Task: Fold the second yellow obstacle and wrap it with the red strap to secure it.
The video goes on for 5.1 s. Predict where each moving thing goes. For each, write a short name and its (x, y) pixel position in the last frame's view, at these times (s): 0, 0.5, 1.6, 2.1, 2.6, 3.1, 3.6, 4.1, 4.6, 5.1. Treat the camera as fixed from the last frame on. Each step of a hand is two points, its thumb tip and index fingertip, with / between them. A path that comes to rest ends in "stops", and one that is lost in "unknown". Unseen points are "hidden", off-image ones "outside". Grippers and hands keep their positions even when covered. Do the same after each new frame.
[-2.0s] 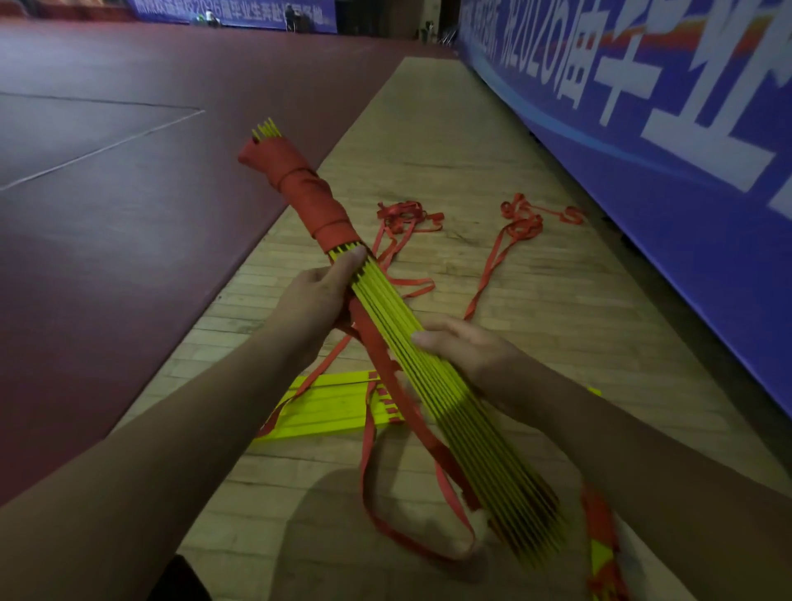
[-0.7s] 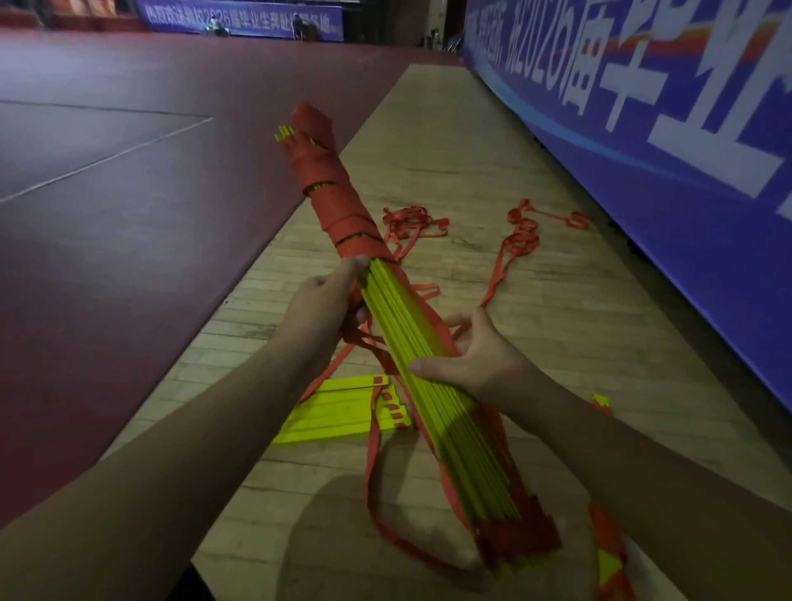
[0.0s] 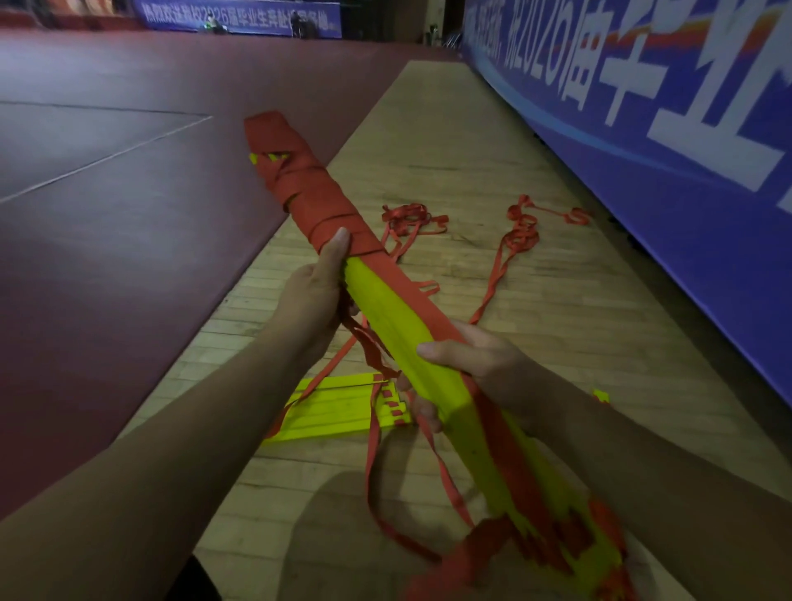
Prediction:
yellow slat bundle with red strap: (394, 312) (418, 291) (437, 269) (407, 310) (411, 293) (450, 274) (408, 285) (420, 286) (454, 267) (440, 268)
left hand: (355, 228)/(368, 263) (405, 269)/(403, 301) (394, 263)/(388, 305) (403, 278)/(401, 316) (389, 254)/(399, 289) (421, 296)/(419, 298) (424, 269)/(404, 296) (410, 267)/(417, 281) (412, 297)/(431, 293) (404, 301)/(408, 305)
right hand: (413, 352)/(401, 350) (431, 342)/(466, 333) (447, 350)/(461, 335) (458, 371)/(463, 336) (446, 333)/(416, 365) (462, 323)/(459, 334) (424, 367)/(444, 330) (420, 360)/(425, 372) (444, 341)/(460, 328) (438, 340)/(468, 327)

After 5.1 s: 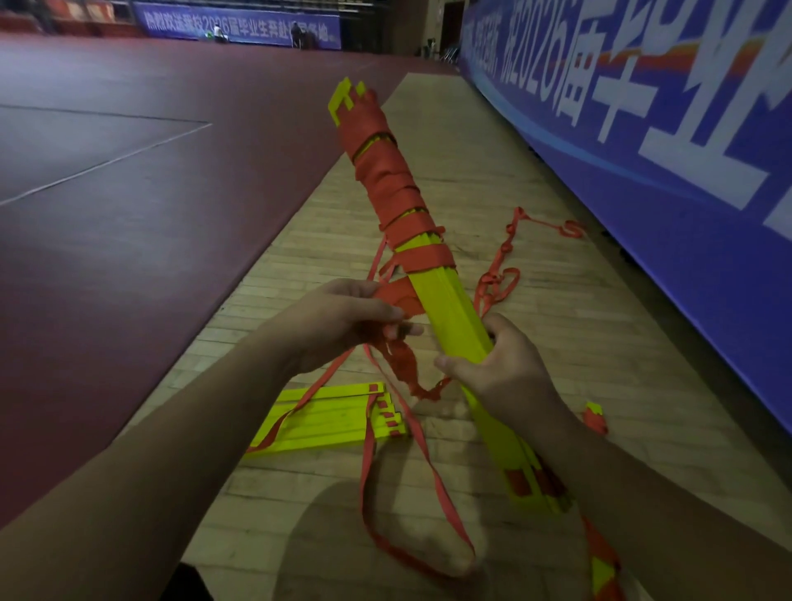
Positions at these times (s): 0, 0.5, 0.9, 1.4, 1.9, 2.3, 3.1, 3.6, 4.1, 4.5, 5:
yellow slat bundle with red strap: (438, 285) (392, 301) (408, 291) (421, 289) (419, 284) (412, 302) (399, 289) (419, 286) (374, 285) (399, 280) (405, 251)
left hand: (403, 318)/(406, 321) (404, 295)/(386, 319) (404, 291)/(405, 298) (405, 284)/(409, 317) (451, 303)/(430, 330) (411, 300)/(405, 313) (434, 304)/(421, 333) (411, 287)/(412, 335) (407, 304)/(396, 323) (410, 295)/(410, 320) (446, 299)/(425, 329)
right hand: (435, 355)/(465, 343) (446, 375)/(447, 344) (405, 379)/(415, 370) (444, 343)/(438, 357) (436, 363)/(461, 339) (422, 374)/(407, 378) (434, 377)/(464, 348) (430, 392)/(441, 381) (414, 385)/(436, 359) (401, 396)/(396, 395) (433, 372)/(460, 343)

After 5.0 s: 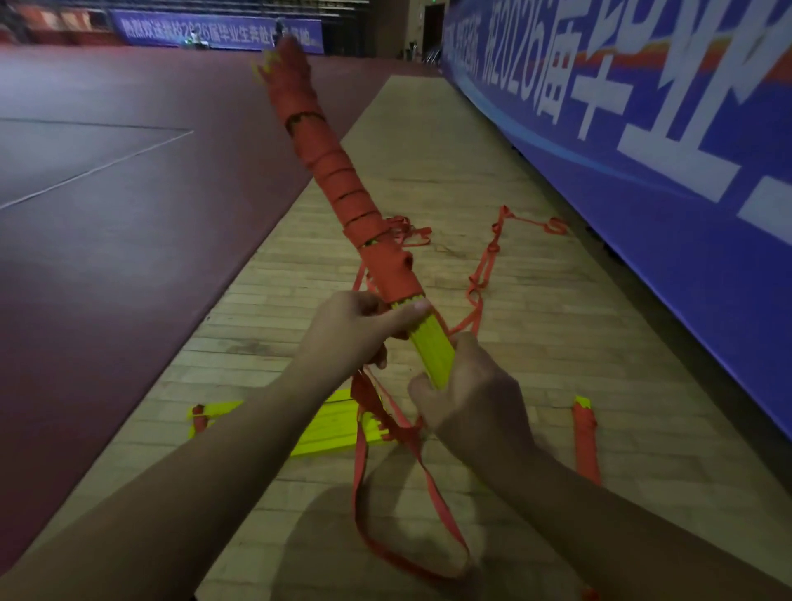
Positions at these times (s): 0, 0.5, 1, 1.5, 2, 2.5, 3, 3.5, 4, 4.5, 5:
yellow slat bundle with red strap: (381, 254) (367, 256) (374, 245) (369, 266) (375, 241) (352, 243) (340, 250) (320, 227) (332, 234) (365, 233) (380, 256)
left hand: (424, 301)/(405, 332) (391, 310)/(388, 329) (431, 291)/(403, 333) (376, 293)/(377, 318) (423, 294)/(410, 326) (382, 297)/(381, 316) (395, 290)/(387, 322) (363, 289)/(376, 305) (385, 275)/(371, 313) (388, 293)/(367, 327) (420, 304)/(406, 346)
right hand: (413, 374)/(440, 344) (391, 400)/(396, 408) (412, 360)/(431, 344) (393, 374)/(379, 383) (414, 365)/(438, 344) (399, 391)/(394, 390) (390, 381)/(430, 344) (389, 386)/(390, 359) (385, 381)/(418, 338) (375, 402)/(358, 398) (408, 382)/(445, 359)

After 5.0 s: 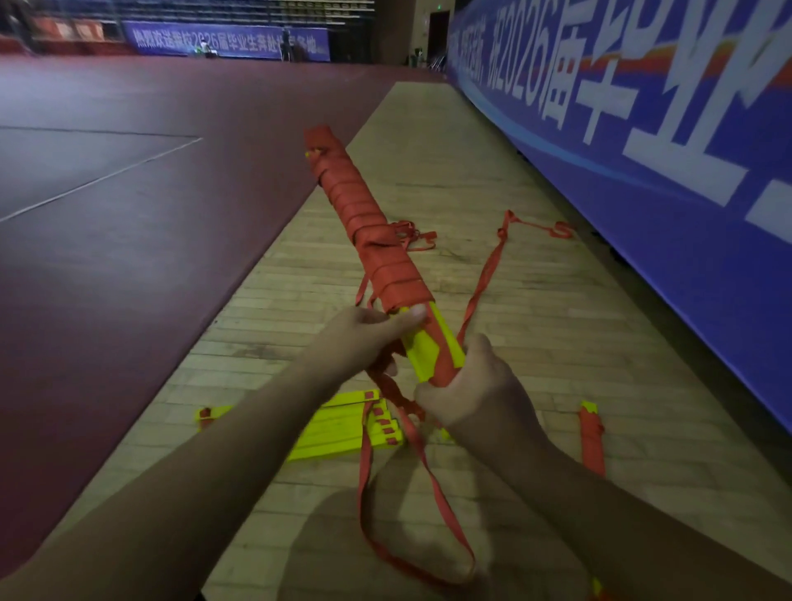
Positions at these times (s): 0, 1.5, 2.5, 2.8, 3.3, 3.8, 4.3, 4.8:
yellow slat bundle with red strap: (386, 260) (374, 246) (358, 239) (360, 249) (398, 235) (440, 228) (409, 218) (369, 236)
left hand: (426, 308)/(412, 349) (412, 301)/(422, 327) (433, 294)/(420, 327) (396, 297)/(398, 321) (409, 372)/(416, 363) (402, 311)/(406, 327) (418, 337)/(432, 329) (408, 299)/(381, 323)
right hand: (414, 386)/(450, 362) (420, 355)/(398, 359) (420, 359)/(449, 329) (421, 349)/(390, 364) (458, 357)/(433, 364) (463, 345)/(472, 347) (464, 346)/(485, 347) (408, 354)/(401, 366)

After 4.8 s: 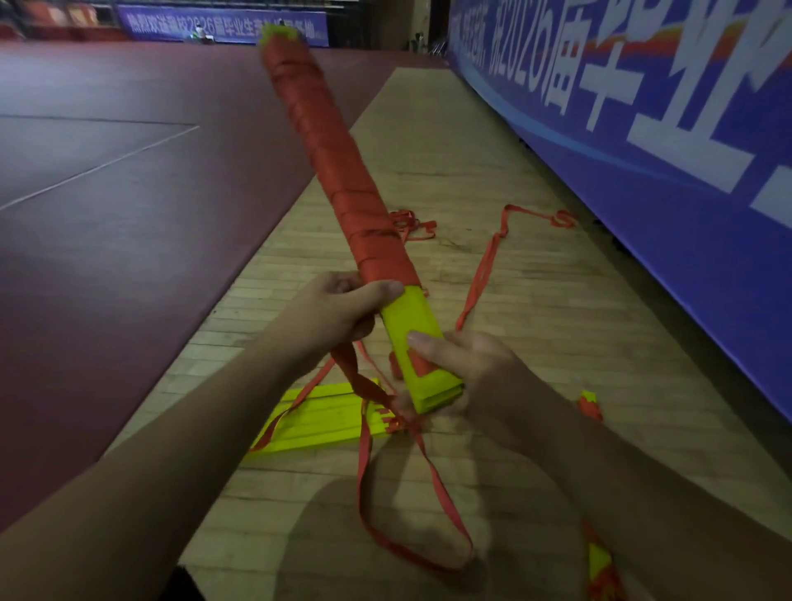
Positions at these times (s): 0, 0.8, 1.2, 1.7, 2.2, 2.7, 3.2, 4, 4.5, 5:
yellow slat bundle with red strap: (364, 221) (448, 204) (367, 205) (401, 196) (431, 204) (520, 276) (557, 257) (526, 221) (549, 247) (561, 225)
left hand: (404, 286)/(377, 310) (444, 297)/(437, 325) (422, 298)/(410, 309) (423, 287)/(407, 317) (457, 314)/(408, 323) (486, 396)/(494, 402) (507, 427)/(457, 394) (437, 428)/(404, 426) (501, 399)/(471, 387) (482, 387)/(484, 397)
right hand: (403, 341)/(397, 354) (441, 336)/(453, 353) (408, 324)/(416, 324) (412, 341)/(415, 346) (389, 364)/(410, 360) (512, 281)/(481, 273) (506, 283)/(529, 274) (503, 295)/(500, 272) (530, 269)/(549, 281) (532, 270)/(500, 275)

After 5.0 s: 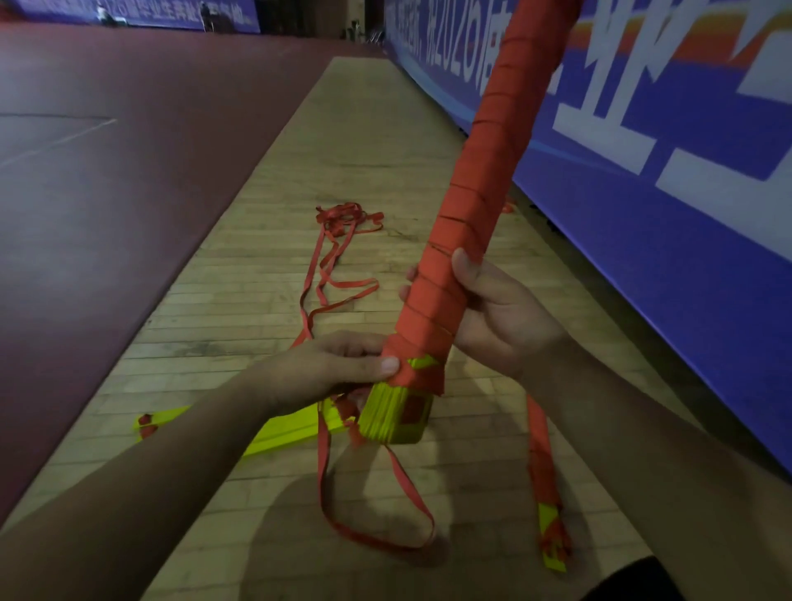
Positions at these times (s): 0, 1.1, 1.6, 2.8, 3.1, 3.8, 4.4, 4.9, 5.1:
yellow slat bundle with red strap: (470, 208) (455, 196) (438, 220) (435, 229) (429, 225) (437, 211) (442, 216) (436, 211) (408, 235)
left hand: (407, 368)/(415, 378) (441, 387)/(399, 370) (401, 413)/(425, 402) (440, 417)/(451, 402) (381, 454)/(369, 465) (428, 389)/(392, 369) (402, 406)/(382, 423) (419, 393)/(425, 373) (409, 417)/(429, 392)
right hand: (449, 253)/(423, 260) (417, 268)/(435, 268) (438, 272)/(401, 265) (432, 271)/(397, 259) (423, 294)/(413, 263) (440, 251)/(441, 238) (431, 283)/(437, 262) (466, 238)/(458, 244) (410, 283)/(388, 268)

